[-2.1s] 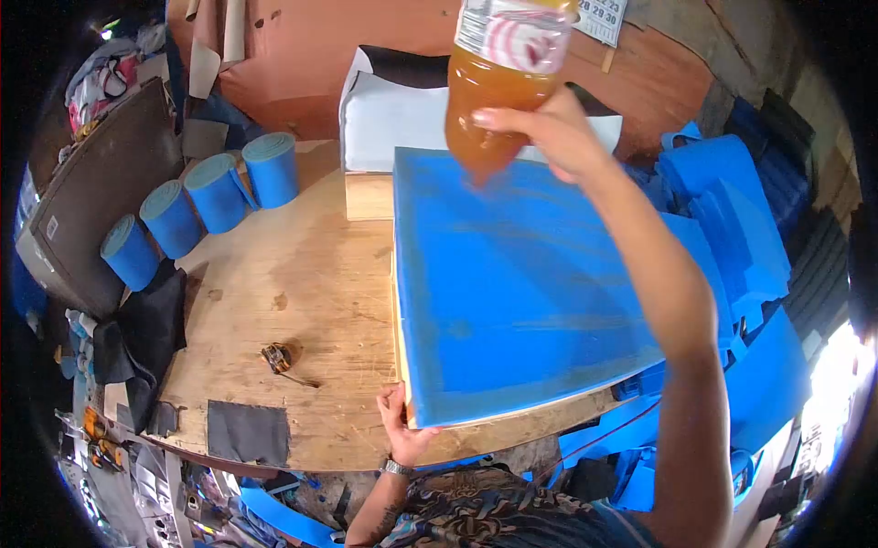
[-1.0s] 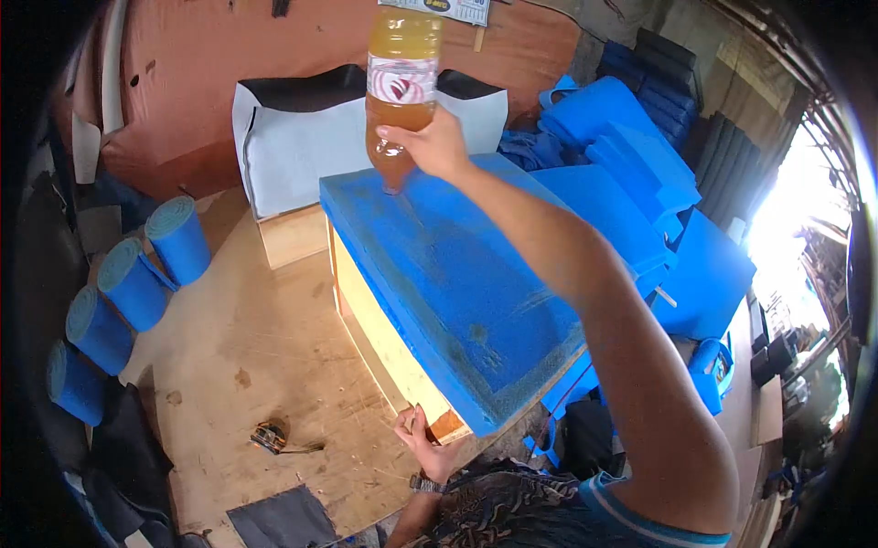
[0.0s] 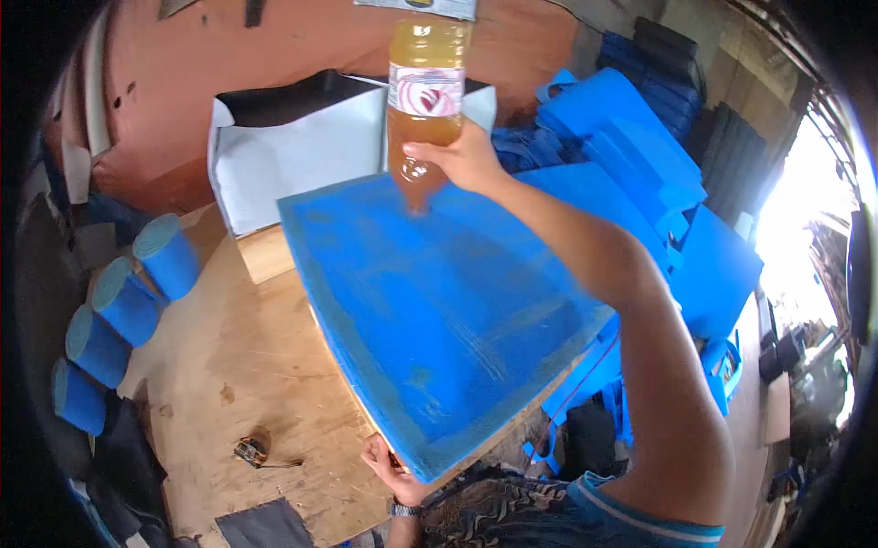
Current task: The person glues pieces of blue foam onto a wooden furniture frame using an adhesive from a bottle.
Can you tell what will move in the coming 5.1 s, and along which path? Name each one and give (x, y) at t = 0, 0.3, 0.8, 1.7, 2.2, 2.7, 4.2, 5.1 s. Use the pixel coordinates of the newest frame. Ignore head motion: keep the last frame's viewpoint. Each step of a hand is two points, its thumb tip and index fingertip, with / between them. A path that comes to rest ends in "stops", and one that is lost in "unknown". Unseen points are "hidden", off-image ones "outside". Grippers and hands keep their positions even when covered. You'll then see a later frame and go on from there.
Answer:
plastic bottle of amber adhesive: (427, 110) (646, 225) (477, 95) (517, 101) (636, 184) (644, 231) outside (313, 468)
wooden box frame with blue foam top: (432, 315) (433, 307) (422, 309) (408, 303) (427, 303) (437, 310) (445, 319) (445, 319)
left hand: (407, 454)/(383, 440) (396, 455)/(375, 442) (397, 466)/(359, 467) (374, 476)/(365, 462) (419, 457)/(374, 447) (434, 460)/(380, 440) outside (329, 458)/(290, 453)
right hand: (412, 154)/(424, 129) (588, 293)/(592, 229) (466, 129)/(476, 106) (505, 131)/(508, 123) (605, 246)/(596, 208) (610, 294)/(609, 264) outside (661, 263)/(669, 259)

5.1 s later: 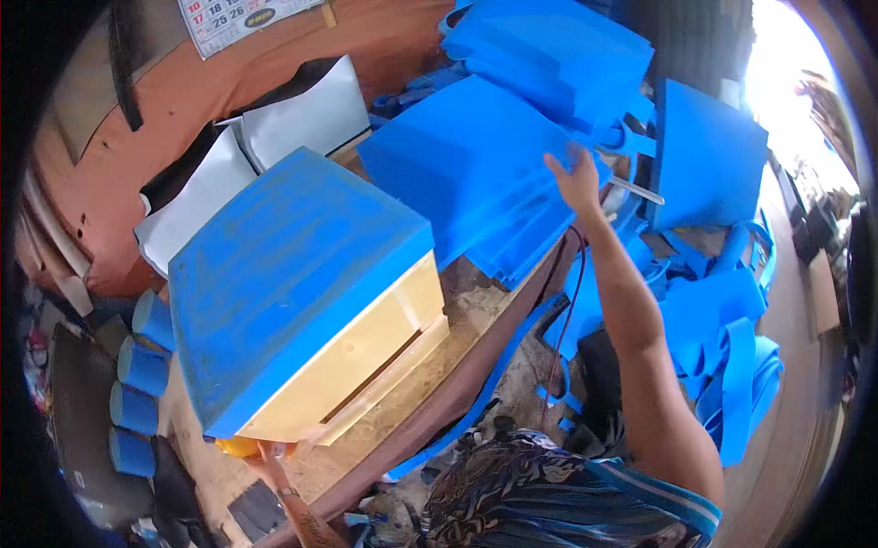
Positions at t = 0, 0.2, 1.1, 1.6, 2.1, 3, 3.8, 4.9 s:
wooden box frame with blue foam top: (313, 301) (313, 301) (313, 301) (313, 301) (313, 301) (313, 301) (313, 301) (332, 318)
square blue foam sheet: (466, 158) (464, 160) (467, 57) (228, 56) (222, 285) (270, 282) (293, 254) (286, 246)
left hand: (259, 438)/(238, 438) (261, 443)/(241, 444) (239, 433)/(208, 412) unknown
right hand: (541, 160)/(564, 150) (528, 151)/(552, 127) outside outside (313, 141)/(323, 118) (325, 189)/(333, 169) (352, 199)/(363, 183) (407, 258)/(415, 208)

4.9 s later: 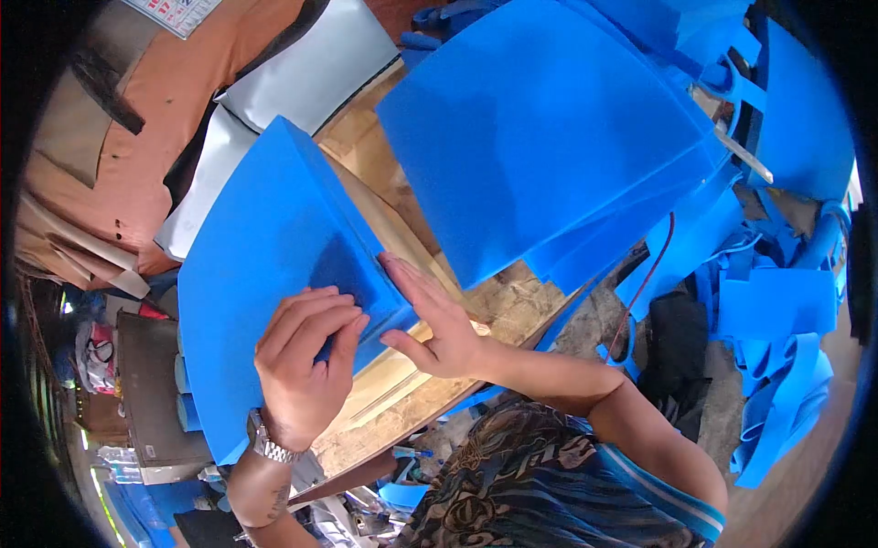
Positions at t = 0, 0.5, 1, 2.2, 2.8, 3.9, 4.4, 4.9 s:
wooden box frame with blue foam top: (350, 322) (333, 305) (339, 269) (330, 324) (330, 324) (290, 338) (266, 360) (261, 358)
square blue foam sheet: (268, 281) (272, 280) (268, 272) (263, 279) (212, 352) (267, 297) (264, 321) (252, 308)
left hand: (359, 324)/(353, 313) (279, 236)/(276, 222) (271, 127)/(270, 131) (348, 274)/(315, 202) (126, 366)/(127, 347) (194, 292)/(191, 278) (189, 308)/(180, 288) (214, 335)/(184, 293)
right hand: (383, 340)/(389, 265) (386, 361)/(391, 264) (396, 345)/(392, 270) (432, 346)/(412, 235) (171, 333)/(162, 292) (175, 273)/(179, 267) (166, 298)/(171, 284) (178, 333)/(184, 330)

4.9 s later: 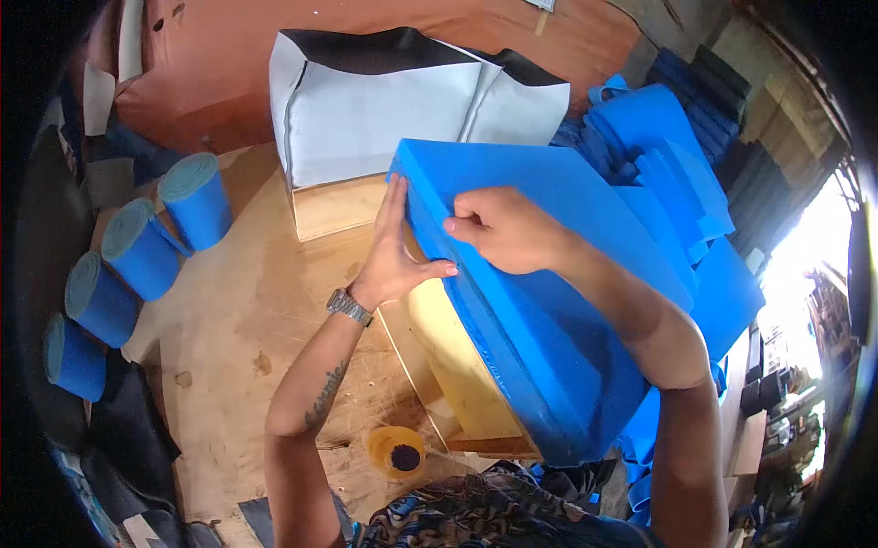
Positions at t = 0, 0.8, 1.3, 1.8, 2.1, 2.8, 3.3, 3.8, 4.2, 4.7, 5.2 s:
plastic bottle of amber adhesive: (395, 451) (395, 451) (395, 451) (395, 451) (395, 451) (395, 451) (331, 412) hidden hidden hidden (190, 388)
wooden box frame with blue foam top: (494, 336) (518, 331) (518, 331) (518, 331) (518, 331) (488, 347) (498, 337) (531, 337) (543, 335) (504, 346) (558, 374)
square blue foam sheet: (556, 274) (549, 284) (552, 282) (547, 277) (545, 278) (547, 290) (562, 279) (525, 262) (536, 262) (480, 315) (558, 336)
left hand: (454, 273)/(400, 177) (462, 268)/(480, 248) (486, 227)/(486, 225) (480, 145)/(443, 137) (481, 151)/(448, 153) (305, 373)/(329, 338) (351, 426)/(327, 413) (378, 314)/(354, 294) (436, 309)/(409, 287) (362, 457)/(323, 452) (533, 500)/(522, 508)
right hand: (450, 226)/(469, 233) (520, 364)/(551, 358) (517, 376)/(537, 365) (517, 387)/(545, 363) (522, 384)/(549, 359) (616, 410)/(607, 400) (578, 400)/(570, 392) (575, 390)/(573, 385) (577, 391)/(580, 383) (594, 348)/(579, 338) (726, 352)/(718, 326)

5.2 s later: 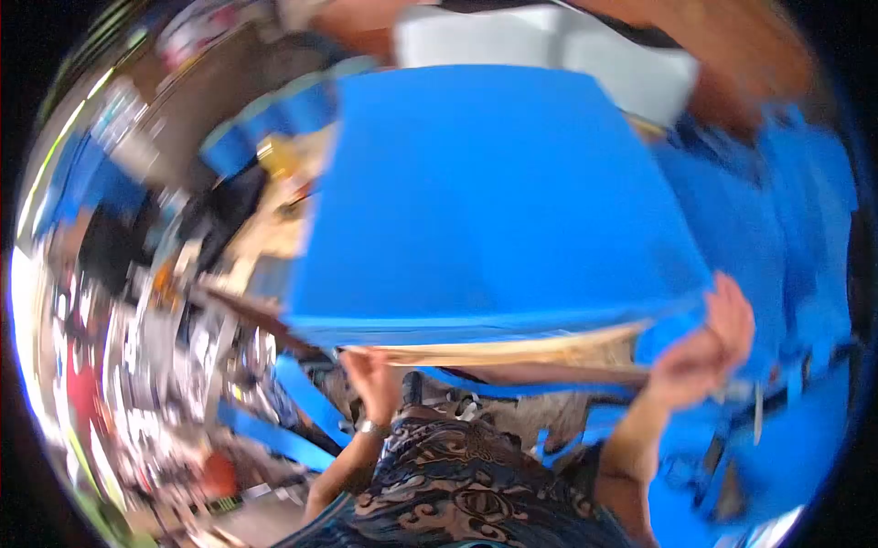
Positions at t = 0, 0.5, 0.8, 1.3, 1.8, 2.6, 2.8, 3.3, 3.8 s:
wooden box frame with blue foam top: (487, 253) (346, 237) (354, 247) (352, 218) (381, 225) (349, 204) (348, 205) (343, 208) (362, 219)
square blue foam sheet: (487, 199) (361, 194) (349, 204) (314, 179) (425, 183) (364, 155) (354, 152) (295, 149) (343, 181)
left hand: (375, 350)/(362, 345) (317, 342)/(307, 277) (338, 365)/(329, 278) (303, 300)/(313, 238) (343, 156)/(341, 127) (344, 241)/(338, 167) unknown
right hand: (697, 347)/(709, 293) (330, 339)/(317, 304) (323, 328)/(315, 315) (294, 330)/(292, 289) (339, 134)/(368, 129) (319, 200)/(348, 202) (321, 191)/(338, 197) (249, 223)/(308, 167) (256, 360)/(309, 234)

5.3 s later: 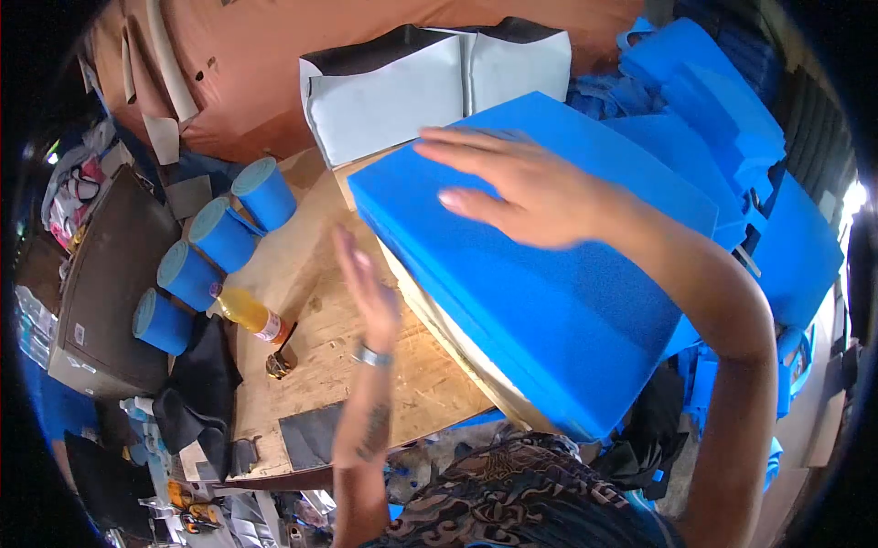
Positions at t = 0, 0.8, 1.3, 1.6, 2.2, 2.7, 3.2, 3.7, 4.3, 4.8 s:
plastic bottle of amber adhesive: (251, 312) (251, 312) (251, 312) (251, 312) (251, 312) (251, 312) (251, 312) (241, 307) (237, 468) (774, 331)
wooden box frame with blue foam top: (501, 295) (448, 324) (517, 292) (510, 279) (513, 245) (522, 288) (517, 289) (503, 263) stops
square blue foam sheet: (542, 260) (486, 263) (541, 255) (504, 238) (487, 205) (496, 234) (492, 229) (492, 210) stops
left hand: (367, 247)/(344, 221) (473, 381)/(438, 329) (546, 428)/(524, 388) (442, 417)/(409, 412) (599, 125)/(562, 95) (637, 203)/(615, 168) (268, 395)/(240, 393) (260, 302)/(239, 314) (186, 475)/(189, 412) (757, 317)/(733, 312)
right hand: (449, 219)/(427, 161) (470, 370)/(437, 283) (762, 221)/(739, 207) (649, 274)/(638, 242) (630, 288)/(609, 262) (730, 206)/(700, 151) (732, 255)/(691, 231) (775, 320)/(766, 303) (726, 255)/(750, 220) (747, 304)/(770, 309)

